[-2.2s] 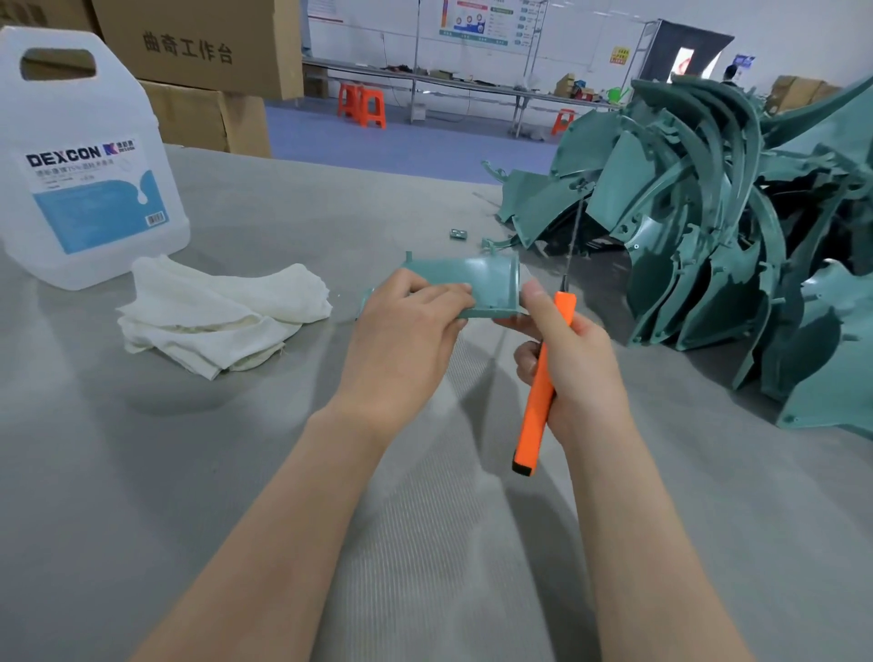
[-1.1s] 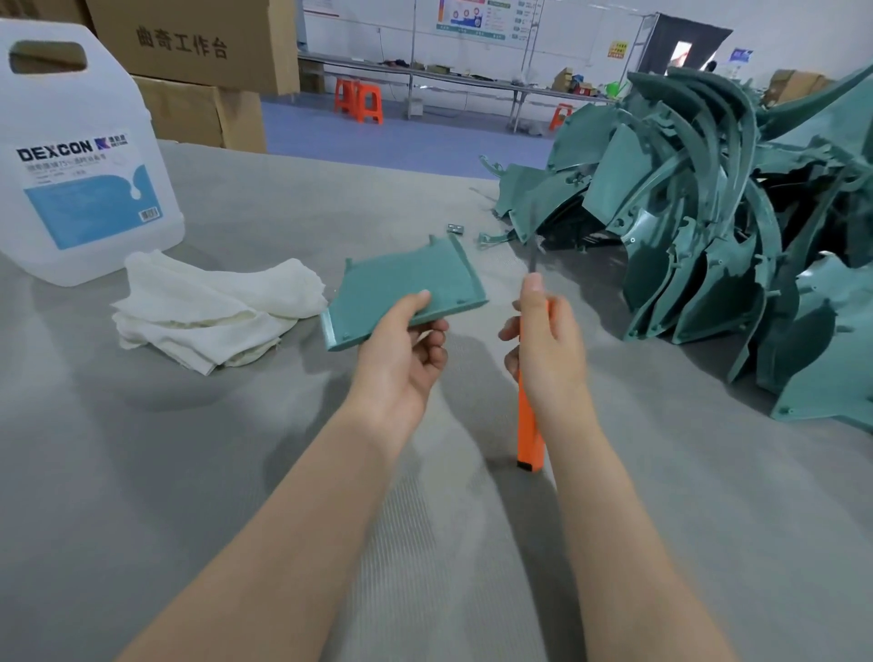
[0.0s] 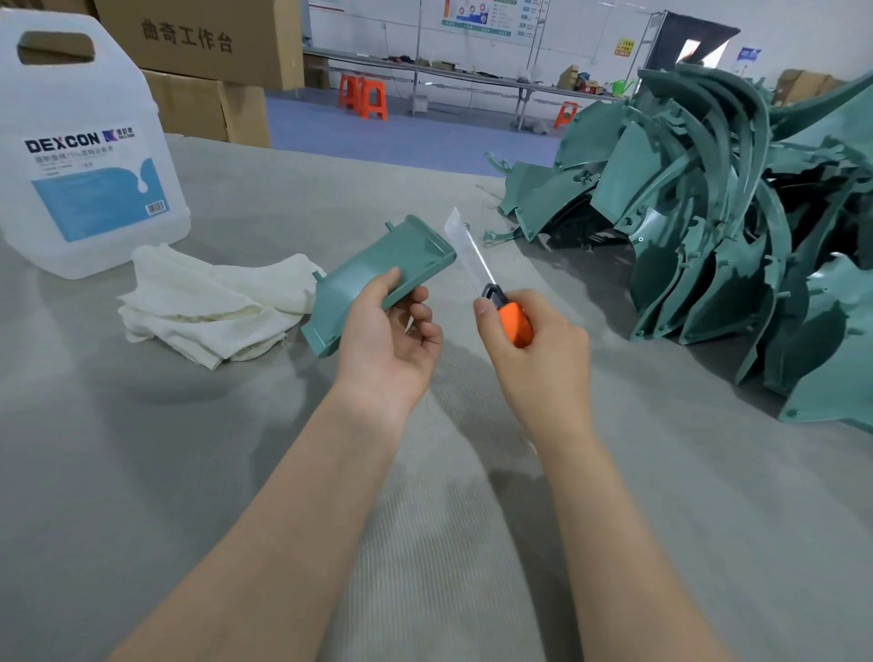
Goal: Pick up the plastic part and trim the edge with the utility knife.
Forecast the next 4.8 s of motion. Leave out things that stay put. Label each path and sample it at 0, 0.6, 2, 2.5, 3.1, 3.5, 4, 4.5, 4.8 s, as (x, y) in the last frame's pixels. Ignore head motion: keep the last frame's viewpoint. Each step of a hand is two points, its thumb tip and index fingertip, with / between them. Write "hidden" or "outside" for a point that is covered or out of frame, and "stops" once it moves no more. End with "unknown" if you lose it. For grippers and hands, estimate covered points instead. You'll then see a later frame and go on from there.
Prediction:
curved teal plastic part: (375, 273) (375, 273) (389, 270) (391, 274) (383, 270) (349, 246) (342, 229) stops
orange utility knife: (513, 322) (486, 337) (499, 334) (523, 325) (511, 327) (495, 328) (498, 328) (483, 332) (508, 325)
left hand: (406, 271)/(416, 281) (414, 274)/(423, 273) (420, 273)/(430, 279) (418, 275)/(427, 282) (416, 272)/(422, 280) (393, 250)/(393, 248) (389, 240)/(389, 239) stops
right hand: (480, 295)/(487, 313) (447, 314)/(466, 342) (459, 311)/(494, 349) (489, 293)/(514, 342) (478, 299)/(511, 350) (459, 301)/(490, 350) (463, 297)/(502, 353) (445, 302)/(488, 356) (476, 290)/(510, 349)

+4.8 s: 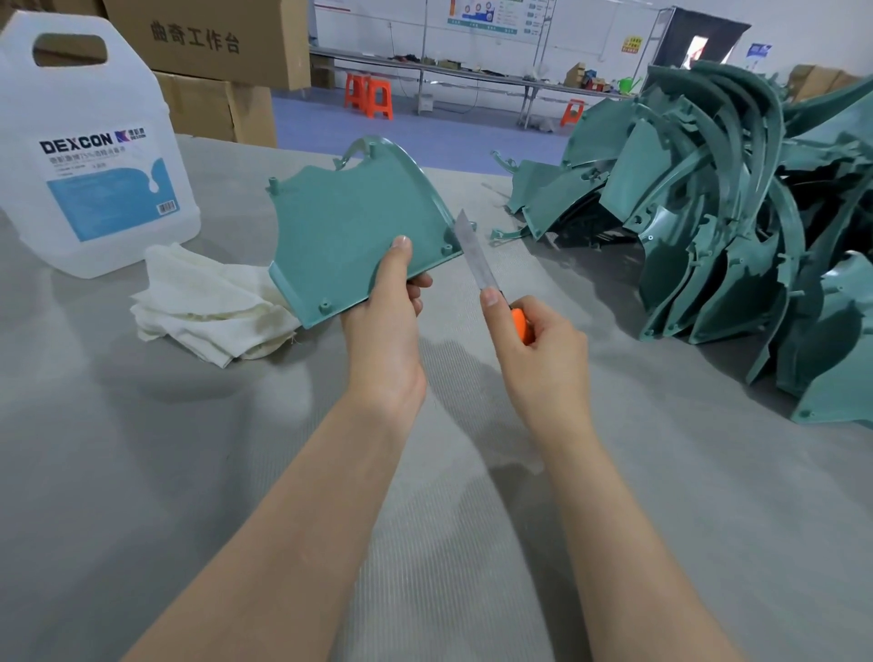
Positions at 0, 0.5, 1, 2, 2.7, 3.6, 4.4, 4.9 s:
curved teal plastic part: (353, 228) (359, 239) (363, 248) (367, 249) (422, 230) (435, 242) (499, 244) (463, 261)
orange utility knife: (517, 324) (490, 332) (494, 331) (520, 324) (557, 338) (569, 342) (600, 351) (604, 348)
left hand: (402, 241)/(403, 238) (405, 244)/(395, 234) (410, 252)/(410, 246) (408, 249)/(411, 251) (458, 252)/(459, 248) (470, 268)/(470, 266) (444, 242)/(465, 245) (440, 261)/(444, 262)
right hand: (486, 289)/(519, 348) (450, 303)/(490, 355) (458, 300)/(492, 351) (488, 291)/(517, 346) (523, 273)/(513, 296) (535, 302)/(535, 318) (571, 312)/(573, 322) (584, 290)/(583, 309)

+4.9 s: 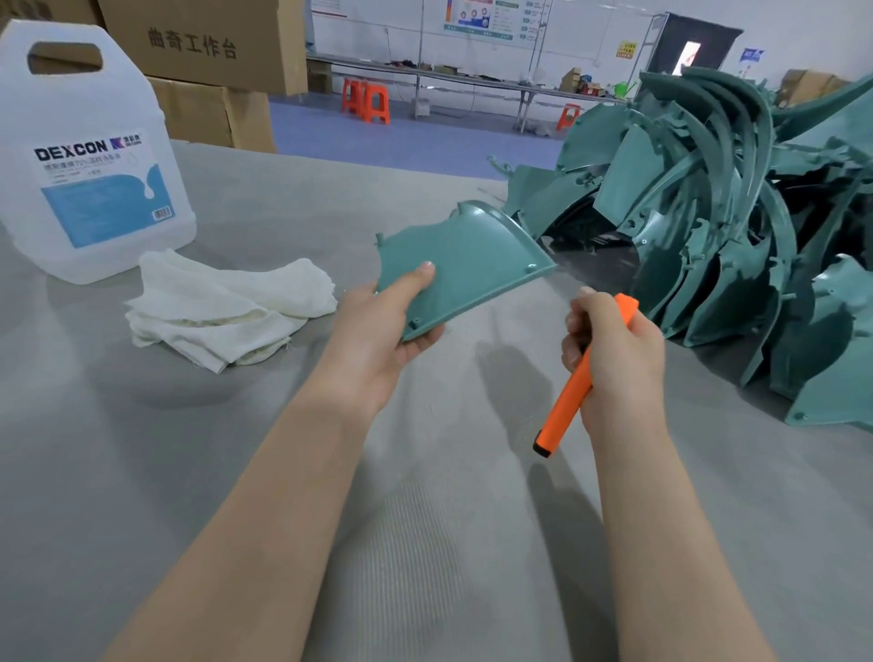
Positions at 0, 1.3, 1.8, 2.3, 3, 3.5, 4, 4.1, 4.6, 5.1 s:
curved teal plastic part: (457, 266) (440, 247) (451, 243) (439, 245) (451, 244) (449, 259) (471, 251) (476, 244) (486, 267) (511, 267)
orange utility knife: (597, 352) (499, 343) (514, 333) (490, 348) (513, 333) (563, 317) (564, 346) (546, 345) (517, 328) (593, 353)
left hand: (434, 266)/(438, 267) (421, 266)/(427, 268) (426, 271)/(430, 273) (421, 267)/(425, 265) (427, 272)/(431, 272) (429, 268)/(435, 269) (457, 277)/(450, 299) (457, 279)/(447, 300) (437, 287)/(435, 300) (436, 321)/(493, 271)
right hand: (577, 294)/(576, 313) (456, 321)/(496, 362) (471, 308)/(516, 357) (442, 332)/(493, 369) (465, 306)/(518, 359) (533, 274)/(552, 342) (544, 263)/(544, 291) (507, 274)/(517, 290) (483, 295)/(494, 340) (577, 265)/(568, 293)

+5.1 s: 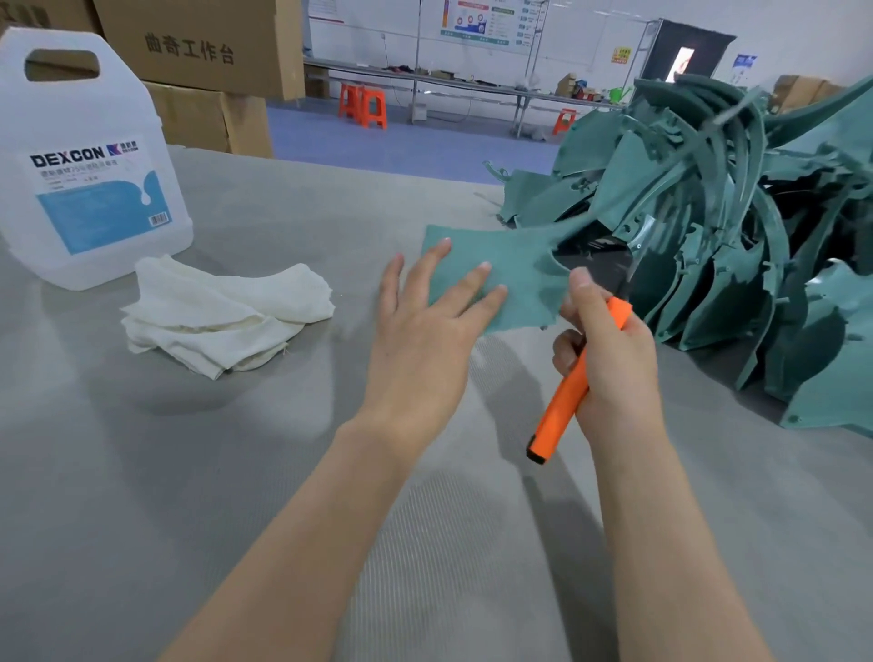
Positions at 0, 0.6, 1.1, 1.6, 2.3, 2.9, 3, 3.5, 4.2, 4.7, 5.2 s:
curved teal plastic part: (507, 273) (449, 311) (453, 268) (453, 301) (449, 303) (454, 321) (454, 320) (455, 320) (442, 293) (430, 320) (430, 320)
orange utility knife: (589, 358) (567, 345) (499, 332) (520, 335) (534, 349) (522, 342) (524, 343) (525, 348) (551, 380) (531, 423) (537, 430)
left hand: (433, 326)/(490, 277) (431, 275)/(436, 277) (433, 287)/(439, 293) (437, 306)/(444, 304) (434, 310)/(447, 308) (446, 328)/(463, 330) (448, 328)/(466, 326) (453, 327)/(491, 324) (419, 308)/(442, 274) (399, 343)/(431, 301) (398, 350)/(424, 297)
right hand: (573, 271)/(564, 299) (526, 309)/(539, 312) (465, 312)/(472, 315) (490, 315)/(489, 320) (501, 293)/(505, 304) (461, 305)/(477, 306) (468, 300)/(476, 311) (478, 293)/(474, 305) (527, 298)/(504, 324) (484, 351)/(477, 391) (484, 366)/(483, 409)

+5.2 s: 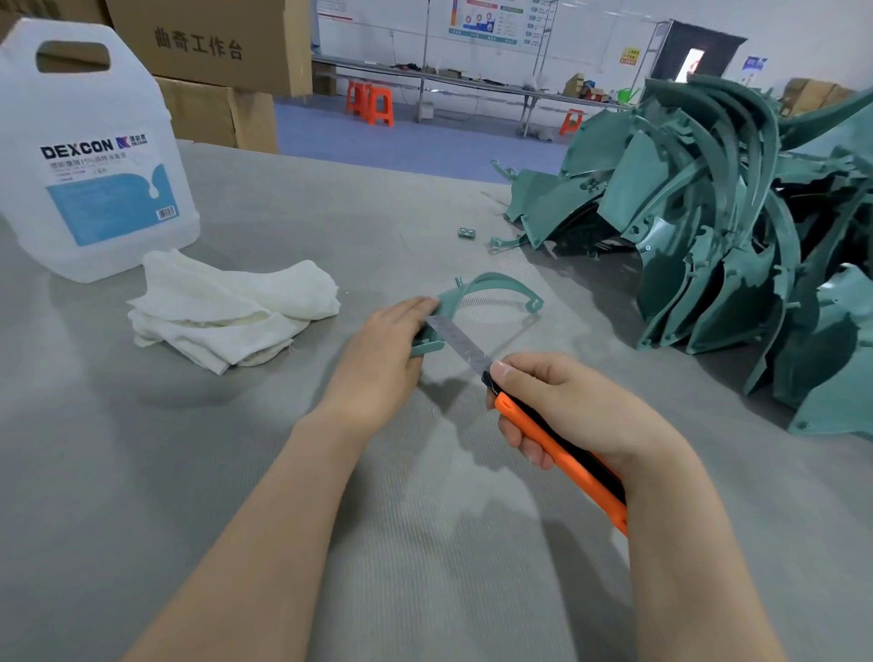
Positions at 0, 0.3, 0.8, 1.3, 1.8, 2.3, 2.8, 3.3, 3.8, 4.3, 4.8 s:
curved teal plastic part: (436, 318) (440, 318) (437, 322) (447, 298) (453, 296) (450, 300) (457, 305) (462, 283) (448, 286) (449, 297) (456, 305)
orange utility knife: (543, 431) (540, 434) (538, 427) (529, 418) (518, 362) (513, 342) (576, 374) (552, 385) (582, 392) (569, 403) (554, 410)
left hand: (404, 348)/(431, 295) (403, 349)/(432, 295) (405, 347)/(436, 300) (417, 320)/(450, 296) (433, 313)/(460, 302) (420, 319)/(438, 283) (420, 323)/(446, 272) (442, 303)/(471, 276) (426, 295)/(446, 281) (426, 303)/(450, 295) (433, 313)/(461, 304)
right hand: (490, 366)/(489, 409) (484, 370)/(487, 415) (489, 354)/(483, 397) (481, 339)/(475, 386) (474, 297)/(492, 322) (470, 304)/(475, 327) (555, 300)/(555, 323) (539, 297)/(534, 318) (612, 310)/(608, 317) (571, 320)/(550, 342) (544, 318)/(525, 345)

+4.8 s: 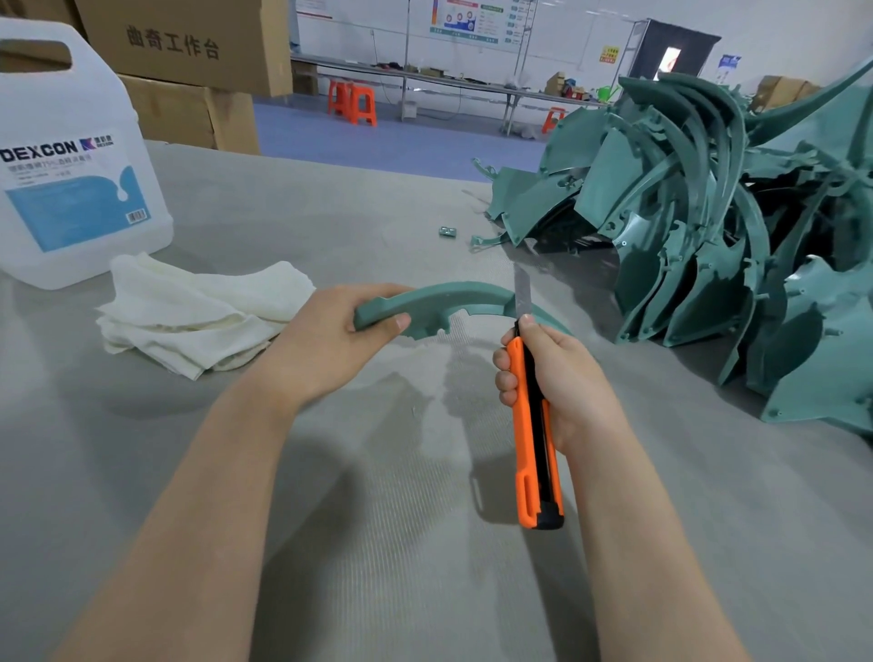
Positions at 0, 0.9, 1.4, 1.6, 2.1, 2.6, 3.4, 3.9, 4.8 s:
curved teal plastic part: (431, 304) (433, 317) (431, 320) (433, 322) (436, 322) (432, 324) (438, 310) (435, 317) (445, 343)
orange utility knife: (532, 405) (505, 412) (474, 419) (489, 410) (502, 415) (490, 421) (517, 406) (508, 413) (539, 384)
left hand: (409, 312)/(436, 302) (415, 323)/(441, 310) (415, 331)/(428, 338) (417, 331)/(443, 330) (417, 327)/(443, 318) (418, 329)/(442, 323) (420, 316)/(440, 315) (420, 323)/(442, 319) (444, 341)/(454, 343)
right hand: (521, 315)/(503, 342) (478, 316)/(467, 349) (433, 321)/(425, 363) (460, 307)/(446, 345) (475, 317)/(463, 353) (457, 319)/(446, 360) (513, 309)/(491, 342) (477, 313)/(464, 354) (524, 306)/(527, 320)

